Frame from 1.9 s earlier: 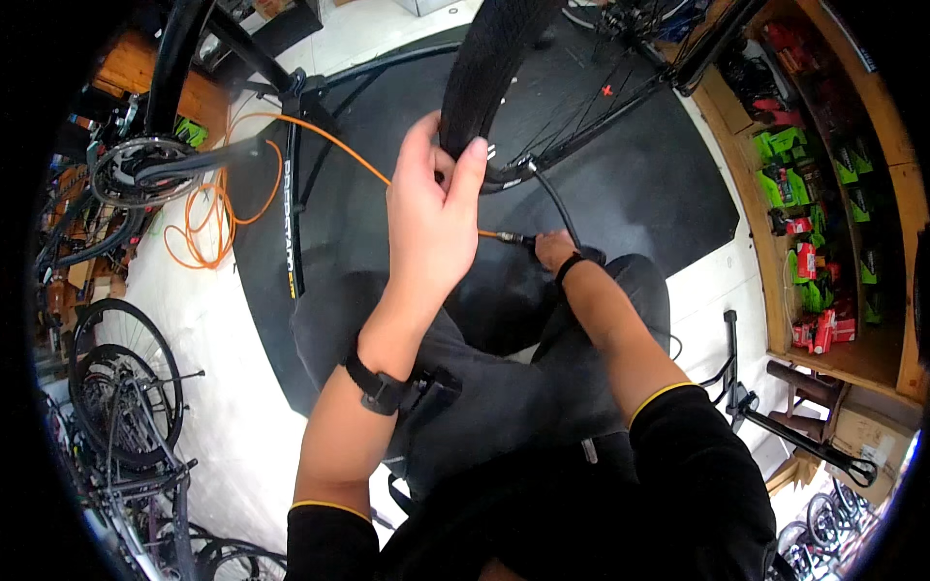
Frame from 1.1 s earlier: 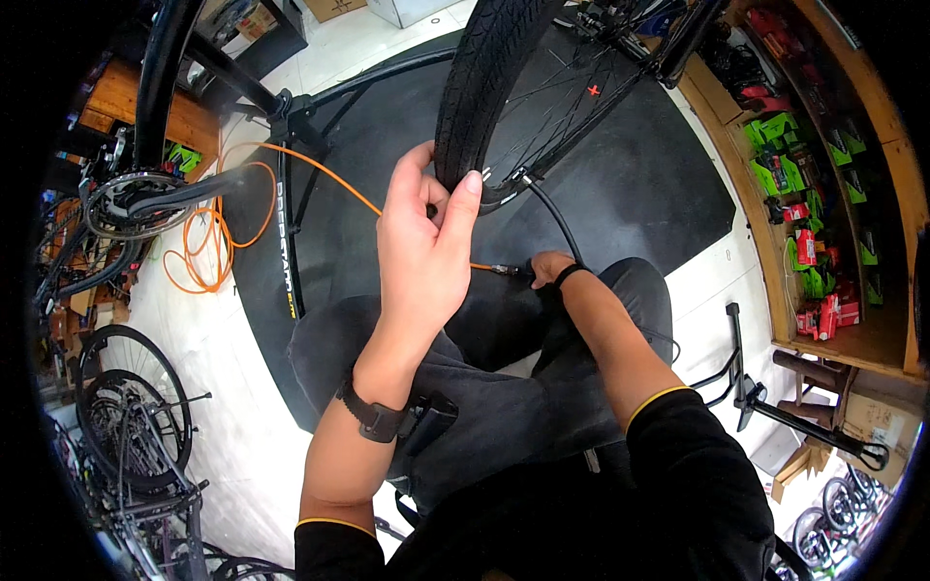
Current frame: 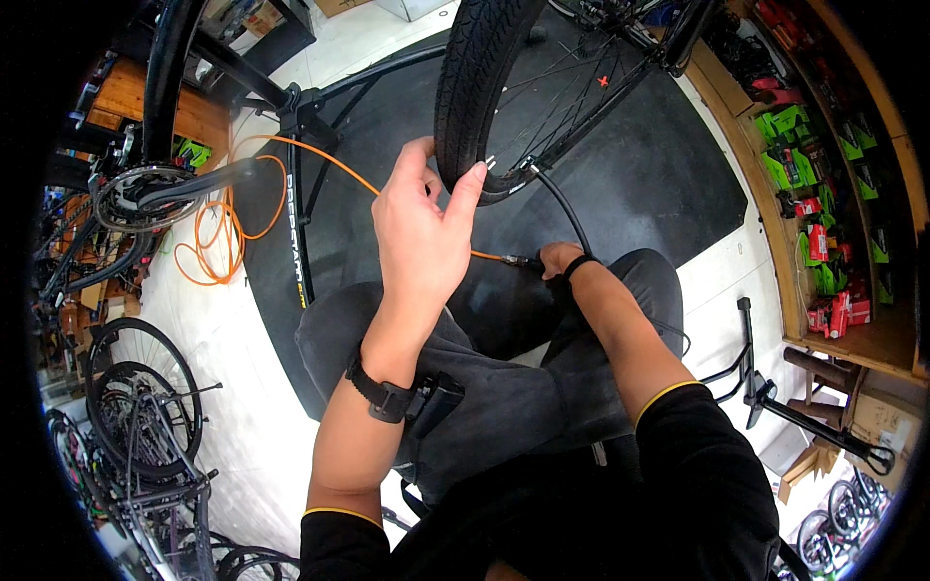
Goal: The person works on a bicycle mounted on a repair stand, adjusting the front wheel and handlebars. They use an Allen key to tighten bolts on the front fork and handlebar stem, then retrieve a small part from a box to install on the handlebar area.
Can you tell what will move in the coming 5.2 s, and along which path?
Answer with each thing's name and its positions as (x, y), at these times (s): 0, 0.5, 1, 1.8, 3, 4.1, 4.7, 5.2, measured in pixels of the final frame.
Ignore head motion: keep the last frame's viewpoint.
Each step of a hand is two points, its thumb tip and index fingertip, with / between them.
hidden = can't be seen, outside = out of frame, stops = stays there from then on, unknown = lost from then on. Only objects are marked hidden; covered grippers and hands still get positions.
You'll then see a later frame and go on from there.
bicycle front wheel with black tire: (554, 62) (554, 61) (552, 58) (479, 61) (515, 28) (593, 17) (604, 15) (601, 8)
tire inflator with orange air hose: (536, 264) (537, 263) (536, 263) (547, 264) (541, 265) (566, 284) (578, 319) (578, 319)
left hand: (482, 167)/(444, 150) (479, 168)/(444, 152) (485, 157)/(453, 144) (453, 152)/(439, 140) (462, 153)/(439, 157) (451, 122)/(455, 140) (462, 149)/(425, 131) (294, 183)/(331, 165)
right hand: (544, 280)/(548, 265) (543, 280)/(549, 265) (542, 278)/(548, 264) (531, 273)/(536, 263) (527, 277)/(529, 266) (553, 139)/(544, 134) (539, 142)/(543, 141) (604, 31)/(545, 23)

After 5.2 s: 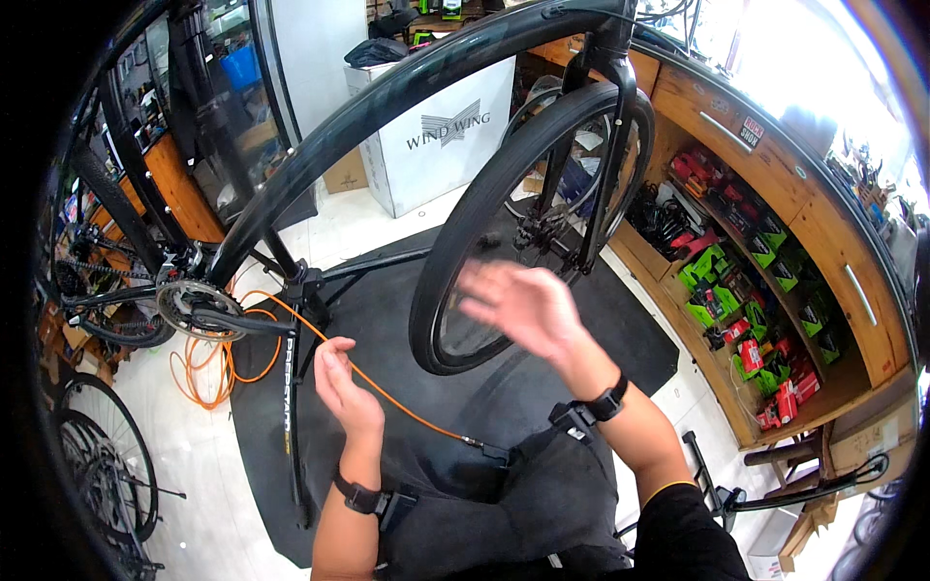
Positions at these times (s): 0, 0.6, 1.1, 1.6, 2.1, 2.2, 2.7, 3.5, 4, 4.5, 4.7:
bicycle front wheel with black tire: (533, 228) (528, 236) (528, 236) (528, 236) (528, 236) (528, 236) (528, 236) (528, 236) (528, 236) (507, 265) (507, 265)
left hand: (326, 352)/(350, 346) (469, 401)/(470, 381) (484, 433)/(483, 406) (469, 439)/(471, 407) (476, 444)/(475, 411) (471, 446)/(470, 413) (469, 448)/(466, 414) (478, 429)/(480, 412) (428, 362)/(398, 363) (435, 335)/(407, 313) (437, 342)/(411, 325)
right hand: (521, 269)/(487, 266) (473, 403)/(452, 400) (469, 411)/(459, 425) (468, 484)/(462, 482) (462, 527)/(454, 524) (461, 520)/(462, 519) (463, 514)/(453, 508) (511, 404)/(501, 398) (506, 388)/(513, 394) (516, 388)/(515, 391) (492, 364)/(492, 365)

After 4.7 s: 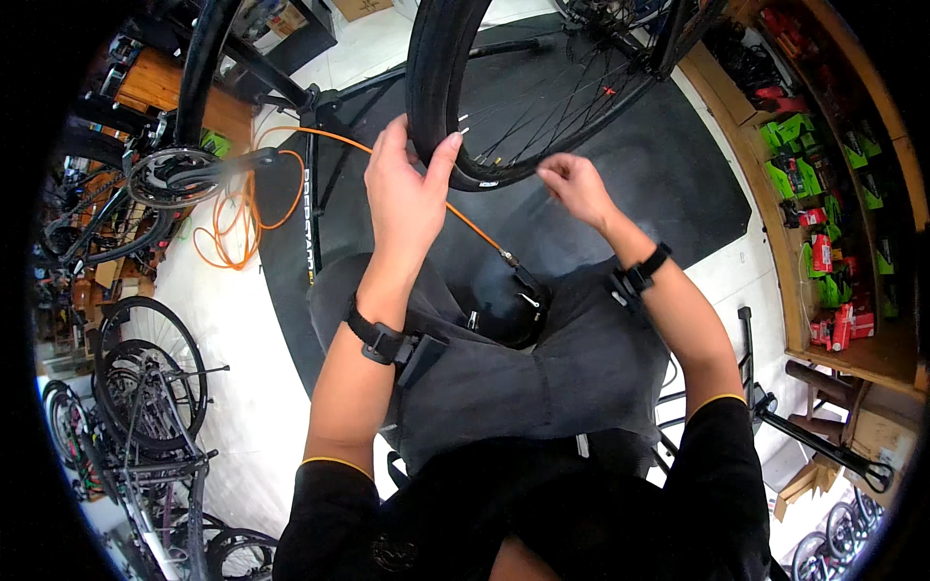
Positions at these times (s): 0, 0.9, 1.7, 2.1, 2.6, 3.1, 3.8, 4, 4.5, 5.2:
bicycle front wheel with black tire: (557, 58) (538, 59) (539, 56) (551, 35) (564, 23) (573, 18) (587, 15) (591, 19) (637, 45) hidden
left hand: (454, 141)/(421, 123) (460, 145)/(433, 128) (466, 149)/(439, 131) (470, 149)/(436, 125) (464, 153)/(437, 130) (442, 148)/(409, 125) (472, 144)/(442, 127) (473, 166)/(444, 139) (472, 124)/(457, 121) unknown
right hand: (537, 176)/(537, 177) (492, 153)/(504, 163) (496, 163)/(507, 163) (497, 160)/(502, 162) (492, 159)/(502, 165) (539, 308)/(545, 299) (534, 270)/(549, 255) (583, 179)/(596, 179) unknown

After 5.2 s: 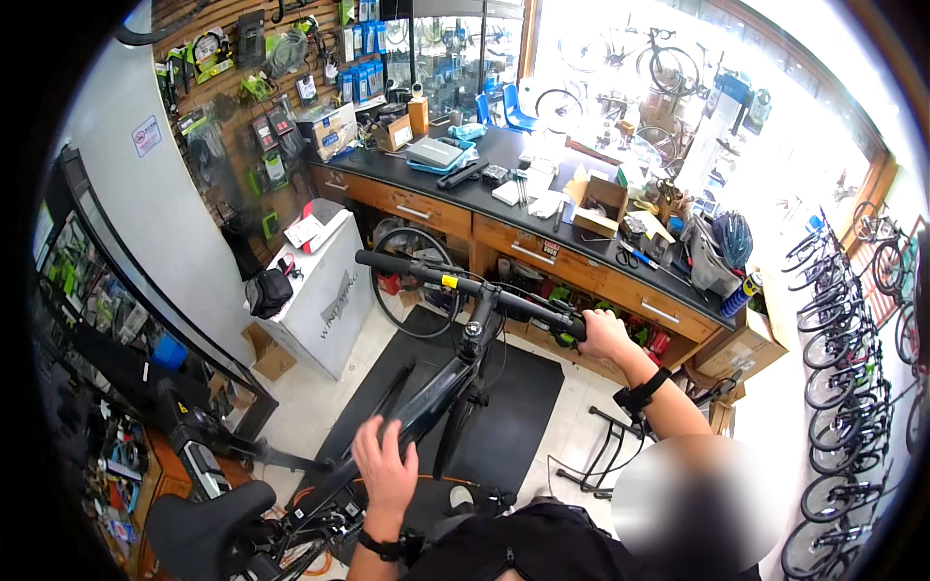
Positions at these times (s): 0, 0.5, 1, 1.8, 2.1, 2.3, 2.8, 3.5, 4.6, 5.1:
left hand: (410, 447)/(396, 424) (399, 437)/(386, 425) (400, 438)/(386, 427) (399, 439)/(385, 428) (400, 438)/(386, 428) (400, 438)/(386, 428) (399, 436)/(384, 424) (463, 480)/(444, 470) (551, 432)/(555, 421) (463, 471)/(464, 462)

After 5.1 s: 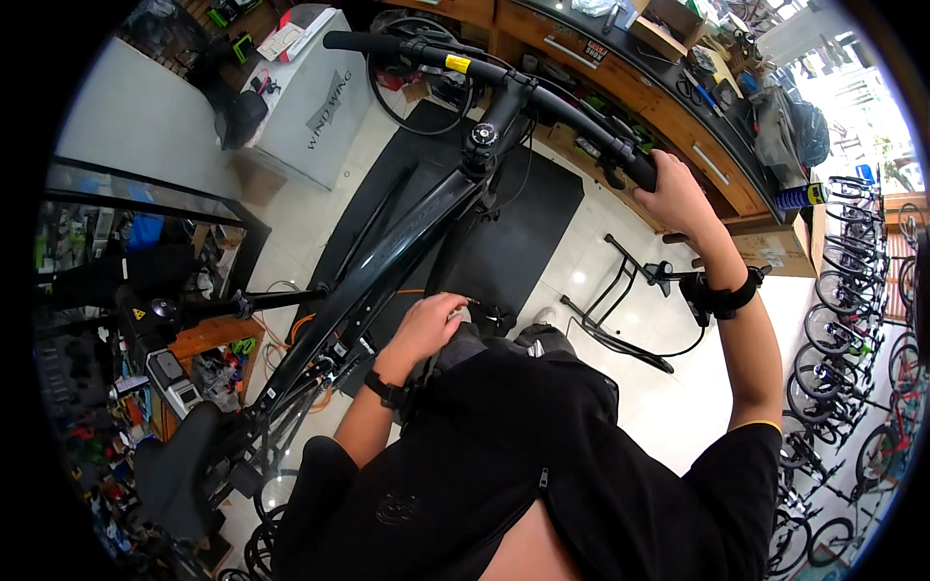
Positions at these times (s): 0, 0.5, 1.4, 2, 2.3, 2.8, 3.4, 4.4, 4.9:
bicycle front wheel with black tire: (458, 232) (458, 232) (458, 232) (458, 232) (458, 232) (491, 209) (473, 229) stops
black bicycle handlebar: (517, 87) (501, 88) (522, 95) (500, 93) (490, 92) (447, 205) (430, 212) (446, 199) (441, 185)
left hand: (461, 316)/(464, 304) (508, 296)/(508, 281) (611, 200)/(611, 184) (664, 217)/(653, 178) (665, 205)/(637, 188) (626, 289)/(585, 310) (605, 305)/(563, 326) (594, 305)/(548, 322) (583, 306)/(536, 322)
right hand: (633, 190)/(650, 159) (621, 211)/(632, 165) (635, 228)/(630, 197) (665, 159)/(648, 162) (560, 139)/(551, 127) (497, 215)/(490, 199) (614, 188)/(616, 190) (634, 186)/(633, 190) (631, 182)/(630, 185)

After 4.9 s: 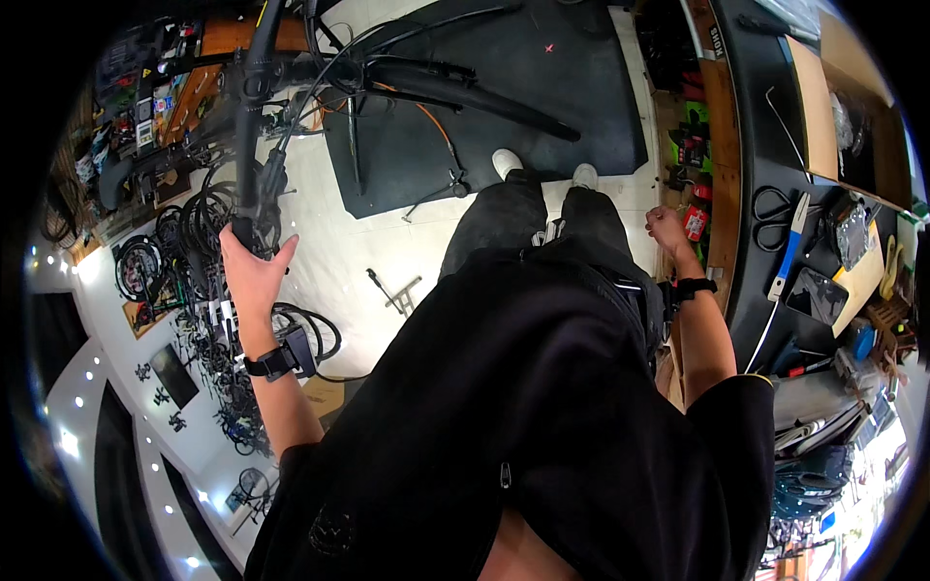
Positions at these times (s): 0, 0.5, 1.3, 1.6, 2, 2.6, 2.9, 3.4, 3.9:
black bicycle handlebar: (254, 84) (256, 80) (250, 86) (247, 84) (247, 82) (243, 81) (239, 78) (225, 86) (265, 80)
left hand: (291, 236)/(235, 218) (290, 235)/(238, 217) (283, 236)/(237, 218) (281, 235)/(237, 216) (280, 234)/(238, 214) (278, 233)/(239, 215) (276, 232)/(238, 215) (271, 232)/(232, 213) (261, 225)/(221, 200)
right hand: (647, 214)/(647, 216) (642, 220)/(643, 223) (639, 223)/(638, 229) (636, 225)/(635, 231) (636, 222)/(635, 229) (634, 224)/(635, 229) (631, 223)/(633, 225) (641, 235)/(639, 234) (631, 237)/(634, 237)

